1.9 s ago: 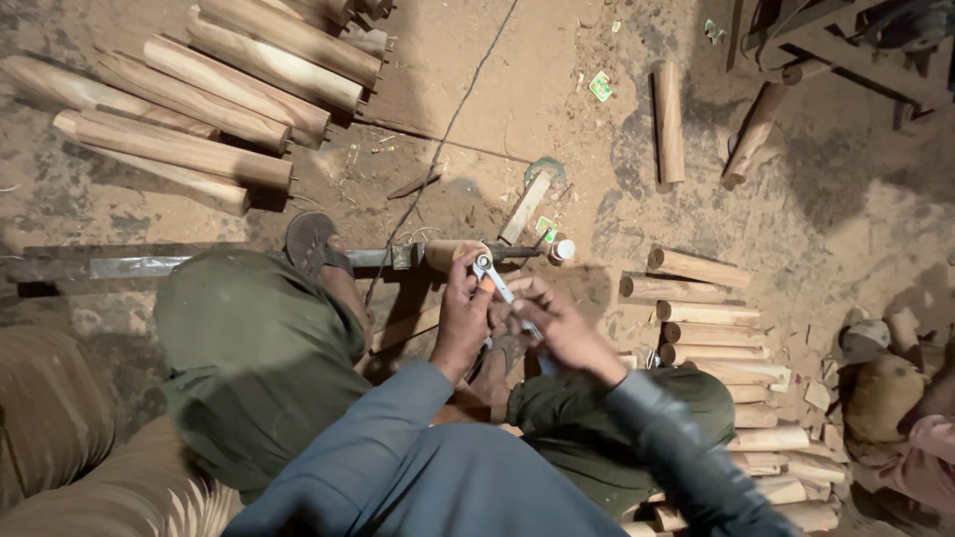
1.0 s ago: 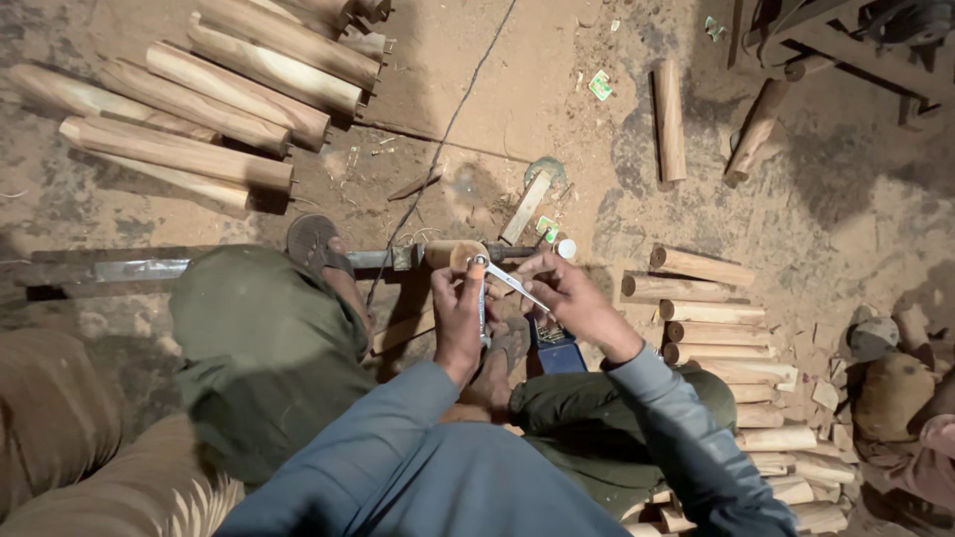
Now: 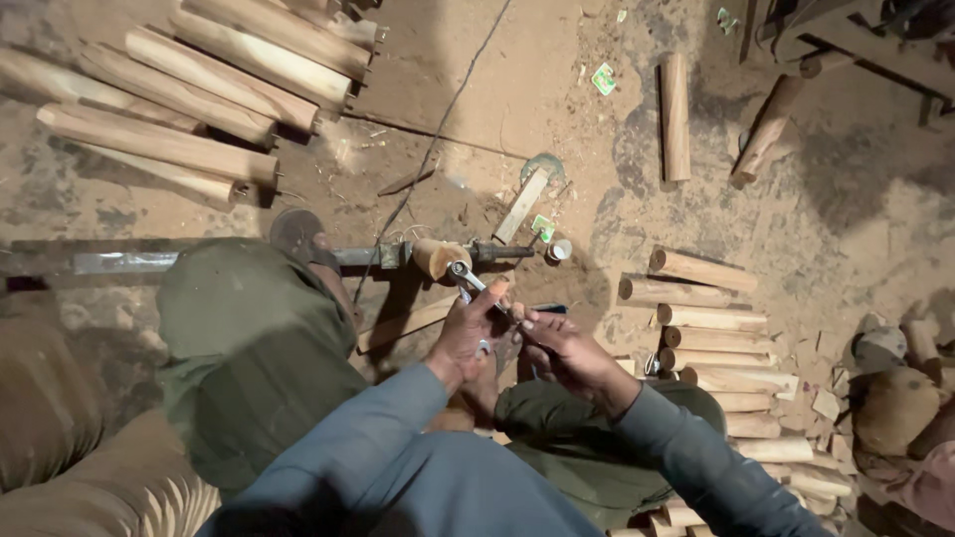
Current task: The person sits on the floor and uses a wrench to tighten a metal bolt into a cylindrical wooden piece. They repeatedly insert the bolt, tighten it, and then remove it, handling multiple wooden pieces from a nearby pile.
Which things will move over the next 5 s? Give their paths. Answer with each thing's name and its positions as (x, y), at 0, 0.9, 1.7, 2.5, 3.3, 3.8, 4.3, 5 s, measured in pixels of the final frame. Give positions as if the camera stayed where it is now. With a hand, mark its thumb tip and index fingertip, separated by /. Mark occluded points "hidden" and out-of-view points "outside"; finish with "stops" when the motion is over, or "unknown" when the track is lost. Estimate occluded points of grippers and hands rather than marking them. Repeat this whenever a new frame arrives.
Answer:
long silver ring wrench: (503, 306) (508, 330) (497, 325) (443, 327) (452, 325) (484, 331) (478, 320) (485, 310)
short open-ended spanner: (473, 315) (478, 328) (416, 252) (419, 242) (414, 235) (408, 238) (414, 237) (423, 244)
left hand: (496, 285)/(500, 301) (492, 300)/(497, 323) (472, 290)/(441, 240) (456, 287)/(449, 236) (459, 274)/(451, 253) (459, 275)/(451, 258) (460, 273)/(448, 259) (459, 283)/(450, 261)
right hand: (527, 321)/(521, 336) (536, 337)/(536, 328) (535, 356)/(533, 360) (444, 377)/(455, 353) (455, 324)/(454, 304) (478, 326)/(468, 300) (467, 312)/(461, 279) (479, 320)/(467, 282)

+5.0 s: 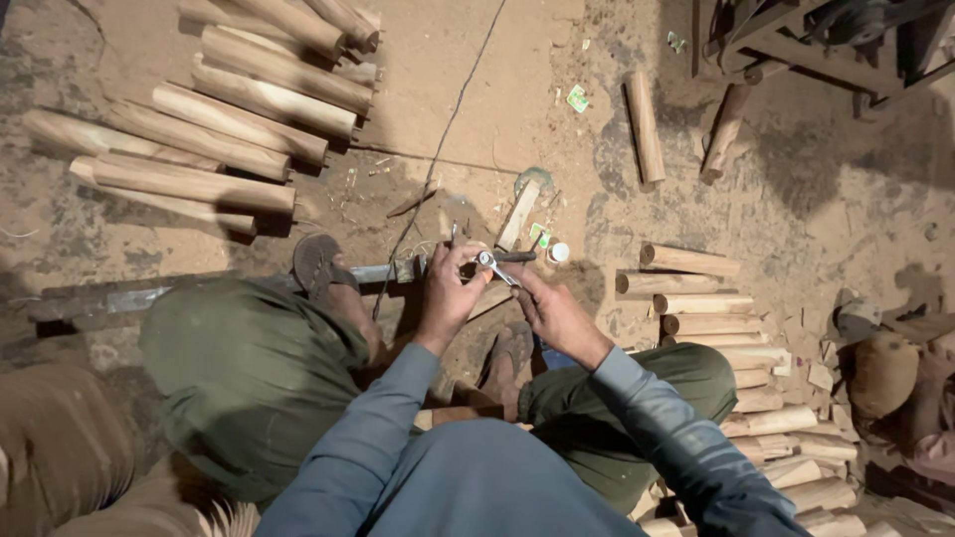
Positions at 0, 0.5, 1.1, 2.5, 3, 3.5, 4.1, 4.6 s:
long silver ring wrench: (518, 288) (523, 288) (437, 307) (454, 306) (460, 295) (464, 289) (460, 290) (466, 312)
short open-ended spanner: (454, 243) (454, 244) (395, 253) (426, 253) (433, 252) (437, 249) (433, 252) (429, 265)
left hand: (488, 273)/(479, 255) (485, 271)/(480, 250) (407, 239)/(423, 268) (439, 251)/(447, 263) (447, 252)/(456, 257) (450, 252)/(460, 255) (444, 252)/(456, 256) (440, 255)/(455, 263)
right hand: (514, 298)/(500, 266) (517, 291)/(508, 269) (490, 304)/(485, 274) (574, 261)/(575, 240) (554, 254)/(563, 242) (553, 258)/(555, 245) (555, 256)/(565, 241) (502, 290)/(508, 299)

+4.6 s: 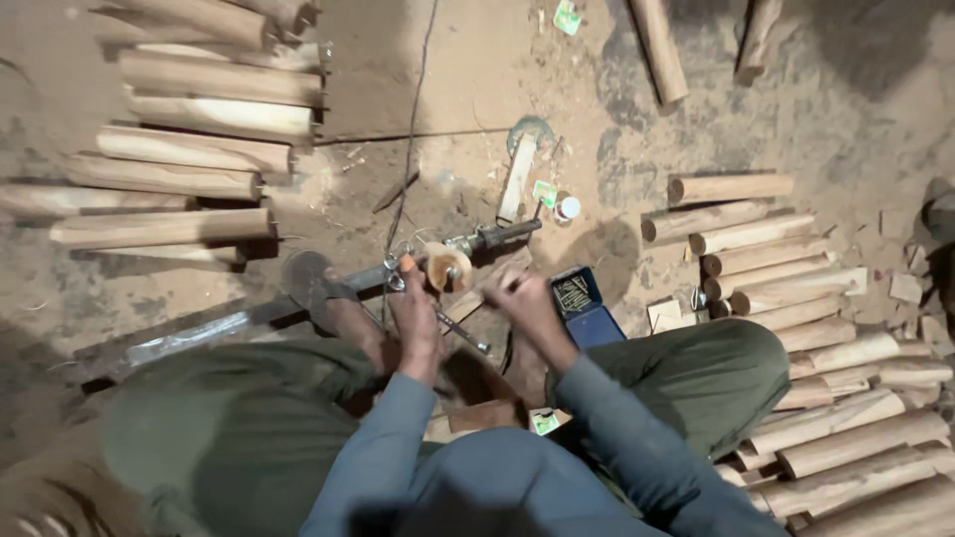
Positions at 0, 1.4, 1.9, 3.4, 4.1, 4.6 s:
long silver ring wrench: (445, 319) (500, 281) (471, 328) (429, 341) (435, 351) (507, 276)
short open-ended spanner: (394, 273) (422, 240) (433, 241) (409, 237) (422, 245) (401, 246)
metal bolt with nut: (449, 276) (440, 267) (437, 276) (439, 262) (444, 271) (456, 255)
left hand: (404, 261)/(426, 264) (466, 263)/(438, 267) (466, 262)/(446, 264) (448, 273)/(436, 258) (452, 286)/(450, 262) (448, 285)/(429, 243)
right hand: (486, 285)/(496, 292) (511, 292)/(519, 274) (495, 376)/(494, 346) (427, 349)/(430, 344) (419, 345)/(422, 332) (474, 257)/(504, 289)

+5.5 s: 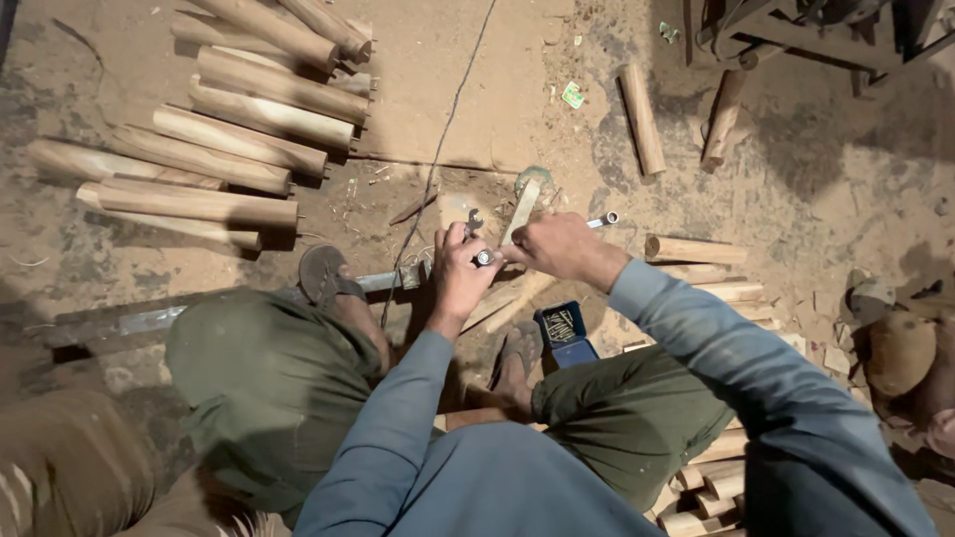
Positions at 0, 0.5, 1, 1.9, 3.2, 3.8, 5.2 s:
long silver ring wrench: (548, 239) (533, 247) (541, 245) (535, 295) (447, 302) (444, 218) (518, 264)
short open-ended spanner: (470, 228) (478, 233) (459, 228) (489, 228) (468, 224) hidden (428, 232)
metal bolt with nut: (482, 258) (486, 261) (494, 258) (493, 257) (482, 254) (455, 255) (462, 256)
left hand: (498, 255)/(483, 249) (505, 252)/(486, 256) (503, 274)/(486, 238) (499, 241)/(494, 240) (503, 265)/(480, 253) (476, 246)/(455, 240) (481, 265)/(446, 238)
right hand: (503, 257)/(529, 251) (527, 252)/(549, 243) (549, 247)/(561, 228) (565, 327)/(568, 309) (336, 370)/(322, 356) (377, 95)/(364, 87) (580, 258)/(571, 245)

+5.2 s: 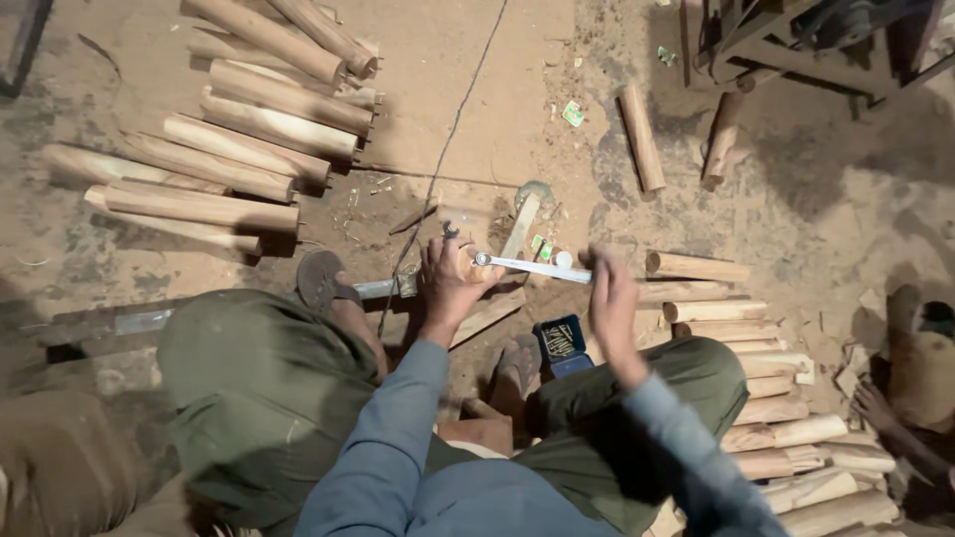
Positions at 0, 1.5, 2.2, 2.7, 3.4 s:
long silver ring wrench: (537, 268) (512, 220) (446, 253) (523, 304) (503, 226)
right hand: (598, 262)/(589, 250) (549, 150)/(529, 145) (335, 236)/(327, 220) (572, 337)/(557, 314) (518, 159)/(514, 152)

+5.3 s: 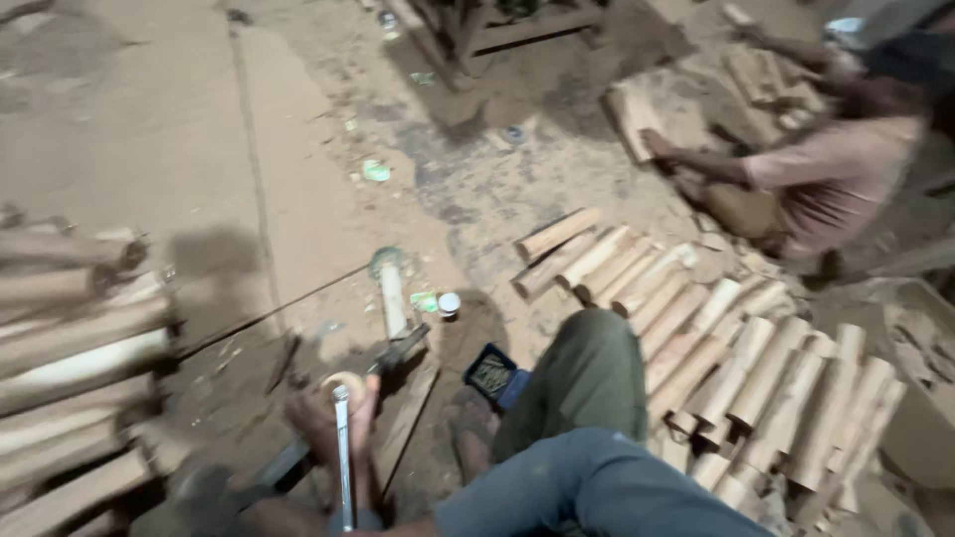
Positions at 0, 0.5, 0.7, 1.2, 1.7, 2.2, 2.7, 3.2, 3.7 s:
long silver ring wrench: hidden (338, 336) (388, 347) (331, 467) (390, 331) (306, 453) (396, 333) (300, 458) (398, 332)
metal bolt with nut: hidden (353, 384) (348, 386) (330, 399) (357, 374) (323, 392) (361, 372) (314, 401) (361, 368)
left hand: (391, 376)/(342, 369) (365, 382)/(317, 379) (364, 388)/(318, 383) (368, 388)/(320, 382) (354, 389)/(308, 386) (356, 386)/(316, 382) (362, 388)/(317, 381) (353, 382)/(315, 381) (366, 382)/(324, 375)

